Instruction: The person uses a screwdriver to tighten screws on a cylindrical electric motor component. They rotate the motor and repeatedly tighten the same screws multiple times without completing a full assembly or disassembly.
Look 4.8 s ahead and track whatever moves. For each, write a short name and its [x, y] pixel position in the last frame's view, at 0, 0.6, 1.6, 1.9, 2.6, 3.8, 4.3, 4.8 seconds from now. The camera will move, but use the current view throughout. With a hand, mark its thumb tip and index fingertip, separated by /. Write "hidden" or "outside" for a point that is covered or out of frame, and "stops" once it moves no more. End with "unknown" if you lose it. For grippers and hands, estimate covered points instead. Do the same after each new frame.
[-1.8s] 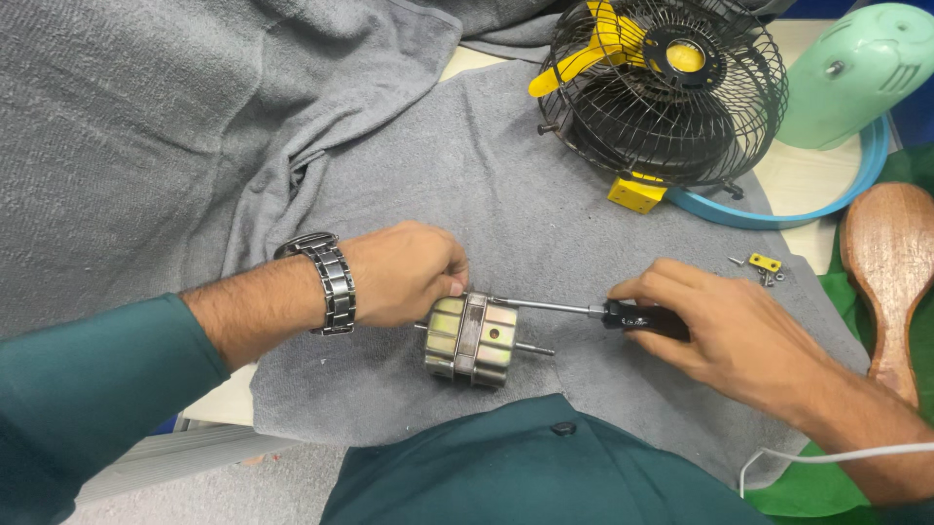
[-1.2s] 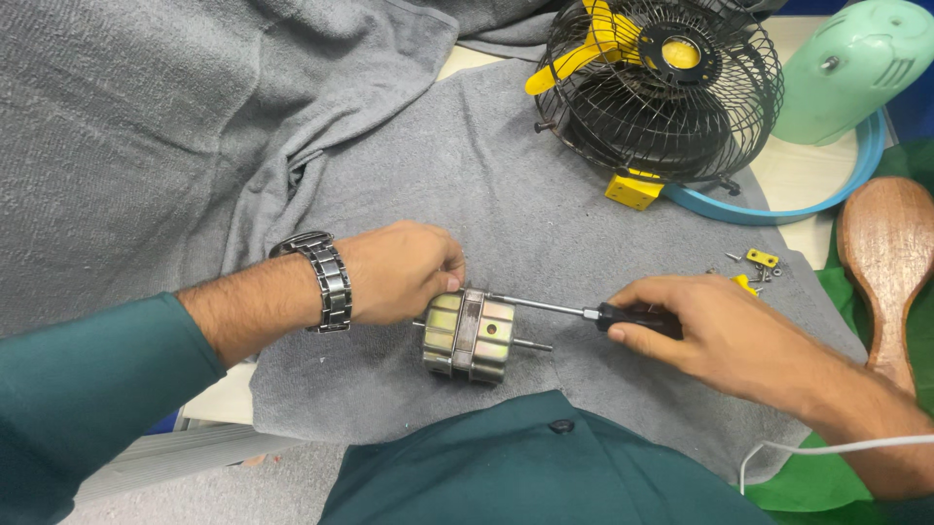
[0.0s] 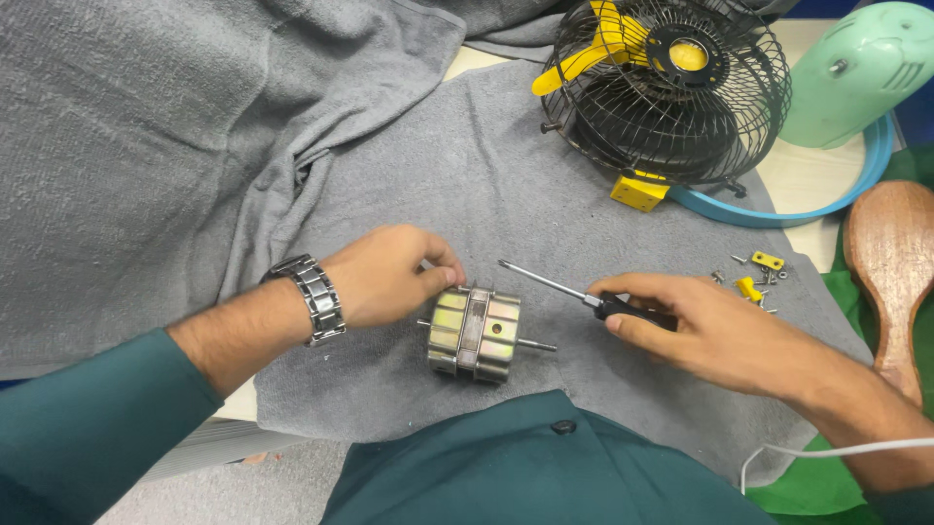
cylindrical metal electric motor: [474, 334] [475, 337] [474, 336] [474, 337] [474, 337] [469, 309] stops
black-handled screwdriver: [600, 303] [604, 321] [602, 313] [601, 313] [601, 312] [602, 316] [624, 312] [659, 278]
left hand: [457, 278]/[459, 277] [457, 288]/[456, 282] [461, 281]/[464, 277] [460, 281]/[463, 276] [460, 280]/[463, 277] [447, 268]/[447, 267] [483, 259]/[491, 243] [623, 290]/[622, 277]
right hand: [608, 329]/[592, 299] [619, 347]/[604, 323] [613, 342]/[616, 315] [611, 339]/[610, 305] [613, 337]/[610, 307] [606, 344]/[604, 301] [625, 339]/[620, 313] [636, 286]/[625, 309]

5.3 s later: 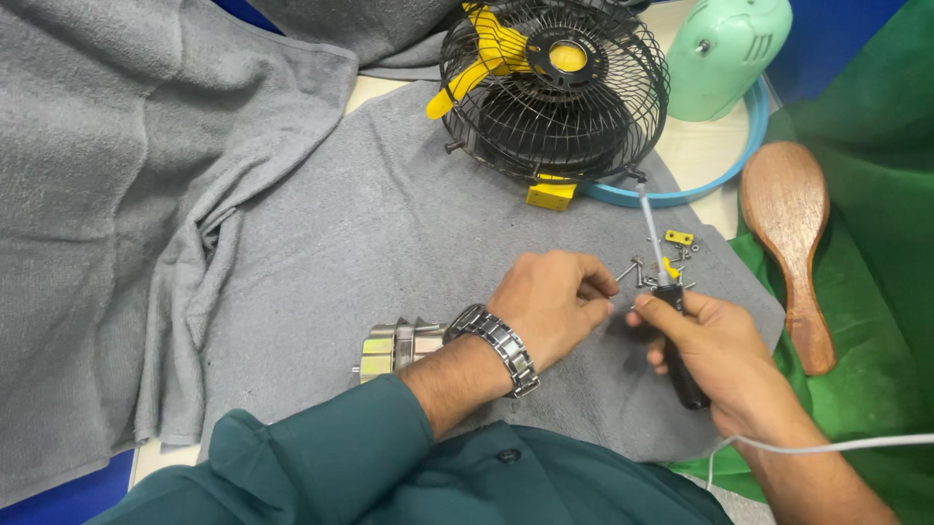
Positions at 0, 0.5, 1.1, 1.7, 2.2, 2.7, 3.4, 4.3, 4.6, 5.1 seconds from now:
cylindrical metal electric motor: [397, 354] [397, 354] [408, 380] [385, 370] [385, 364] [389, 367] [377, 375] [393, 380] stops
black-handled screwdriver: [665, 289] [627, 283] [486, 285] [657, 303] [707, 295] [666, 277] [490, 277] [480, 288] [464, 286] [456, 290]
long silver bolt: hidden hidden hidden hidden hidden hidden [446, 311] [448, 326] [437, 327] [433, 328]
left hand: [608, 304]/[610, 288] [382, 271]/[389, 253] [409, 325]/[413, 318] [441, 337]/[441, 328] [441, 330]/[441, 326] [427, 337]/[413, 307] [417, 345]/[409, 314] [412, 348]/[411, 332] [411, 346]/[409, 325] [395, 339]/[408, 326]
right hand: [640, 302]/[631, 317] [601, 305]/[597, 309] [463, 318]/[468, 322] [617, 317]/[617, 328] [664, 310]/[674, 317] [622, 297]/[629, 301] [459, 306]/[458, 310] [456, 325]/[469, 333] [443, 323]/[459, 331] [449, 326]/[458, 317]

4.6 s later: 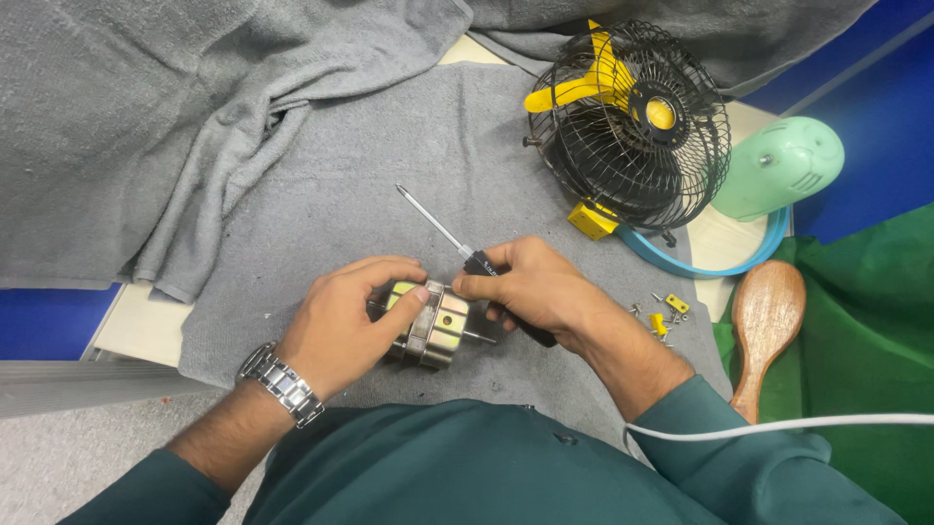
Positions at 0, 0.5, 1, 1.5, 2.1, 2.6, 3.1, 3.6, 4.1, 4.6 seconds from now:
cylindrical metal electric motor: [429, 322] [427, 323] [426, 322] [422, 322] [413, 311] [417, 310] [411, 313] [413, 322] [410, 317] [414, 312]
black-handled screwdriver: [471, 258] [463, 258] [454, 257] [471, 250] [547, 317] [544, 330] stops
long silver bolt: [444, 286] [441, 285] [437, 282] [436, 280] [424, 272] [427, 269] [422, 271] [422, 277] [424, 274] [427, 270]
left hand: [421, 293]/[419, 273] [405, 280]/[415, 273] [408, 281]/[416, 270] [416, 274]/[405, 271] [407, 265]/[398, 266] [407, 264]/[400, 261] [403, 269]/[394, 266] [402, 271]/[399, 265] [404, 255]/[399, 243] [387, 258]/[374, 255]
right hand: [454, 285]/[460, 297] [460, 290]/[465, 285] [457, 288]/[460, 279] [456, 288]/[456, 275] [556, 345]/[570, 320] [632, 340]/[637, 327] [632, 328]/[641, 326] [436, 241]/[436, 243] [407, 247]/[402, 253] [461, 267]/[461, 257]

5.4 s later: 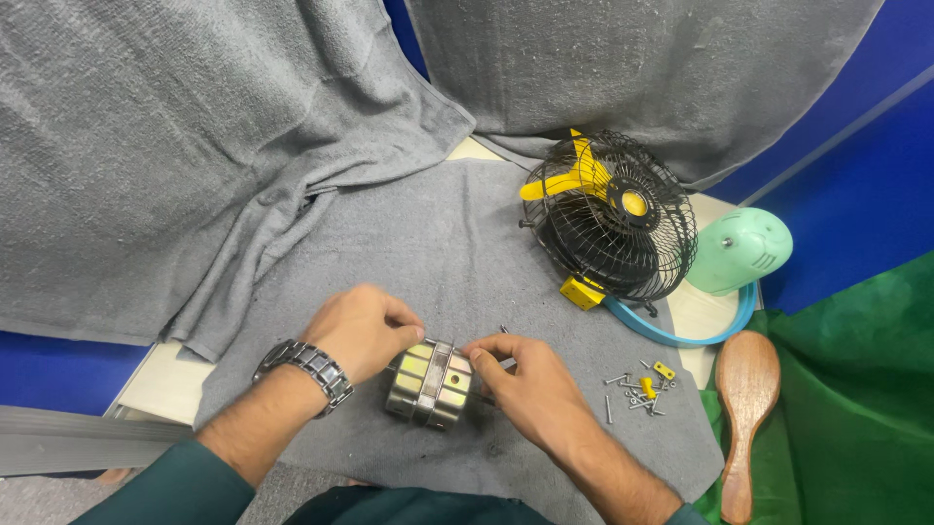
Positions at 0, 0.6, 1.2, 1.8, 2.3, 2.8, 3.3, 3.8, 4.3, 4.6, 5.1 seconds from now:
left hand: [417, 333]/[416, 329] [419, 338]/[422, 330] [426, 330]/[422, 328] [422, 331]/[423, 329] [416, 341]/[422, 333] [417, 333]/[420, 329] [408, 348]/[412, 336] stops

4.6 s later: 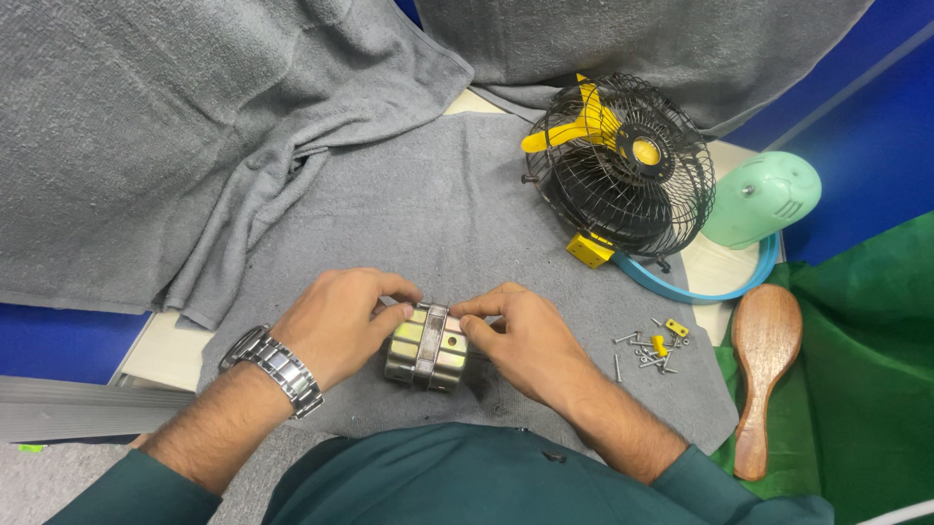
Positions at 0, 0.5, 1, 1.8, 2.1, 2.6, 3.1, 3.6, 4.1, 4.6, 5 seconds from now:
black-handled screwdriver: hidden [588, 433] [562, 322] [541, 341] [543, 342] [541, 349] [540, 340] [537, 338] [538, 337] [539, 331] [540, 325]
left hand: [409, 309]/[410, 297] [412, 308]/[416, 285] [422, 310]/[418, 296] [416, 311]/[415, 294] [419, 301]/[418, 295] [427, 295]/[424, 295] [421, 300]/[423, 295] stops
right hand: [466, 322]/[455, 313] [482, 318]/[471, 309] [550, 331]/[546, 313] [531, 359]/[536, 330] [536, 358]/[531, 330] [542, 354]/[524, 340] [546, 363]/[538, 325] [556, 366]/[559, 336] [555, 364]/[559, 335] [553, 357]/[559, 327] [558, 354]/[555, 315]

